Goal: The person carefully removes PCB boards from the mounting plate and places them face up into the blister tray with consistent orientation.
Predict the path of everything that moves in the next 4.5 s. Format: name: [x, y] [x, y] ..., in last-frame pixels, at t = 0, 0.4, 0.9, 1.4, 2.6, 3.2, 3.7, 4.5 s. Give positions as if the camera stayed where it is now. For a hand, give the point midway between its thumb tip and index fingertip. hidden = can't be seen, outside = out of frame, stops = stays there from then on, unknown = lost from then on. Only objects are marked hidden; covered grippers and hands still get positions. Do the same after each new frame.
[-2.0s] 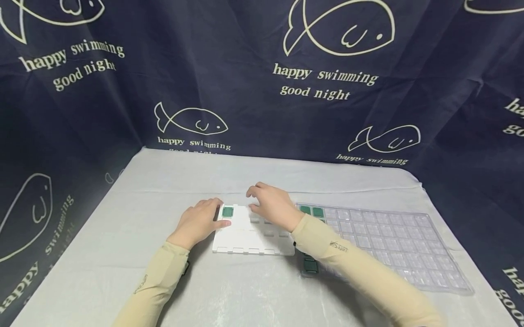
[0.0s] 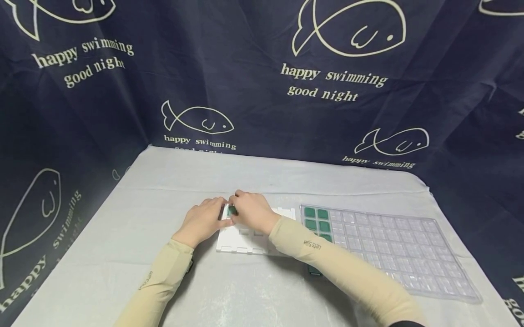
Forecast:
small green PCB board: [232, 211] [235, 211] [241, 213] [246, 215] [250, 225] [257, 225] [267, 228] [300, 244]
right hand: [235, 213] [238, 213] [243, 215] [249, 217] [253, 228] [259, 229] [270, 232] [304, 247]

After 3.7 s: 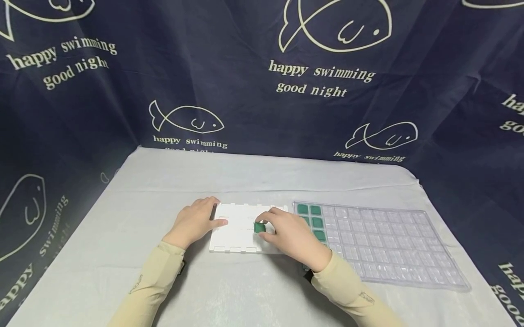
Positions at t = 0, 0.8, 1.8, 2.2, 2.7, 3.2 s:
small green PCB board: [260, 227] [293, 242] [323, 264] stops
right hand: [262, 231] [297, 244] [328, 268] stops

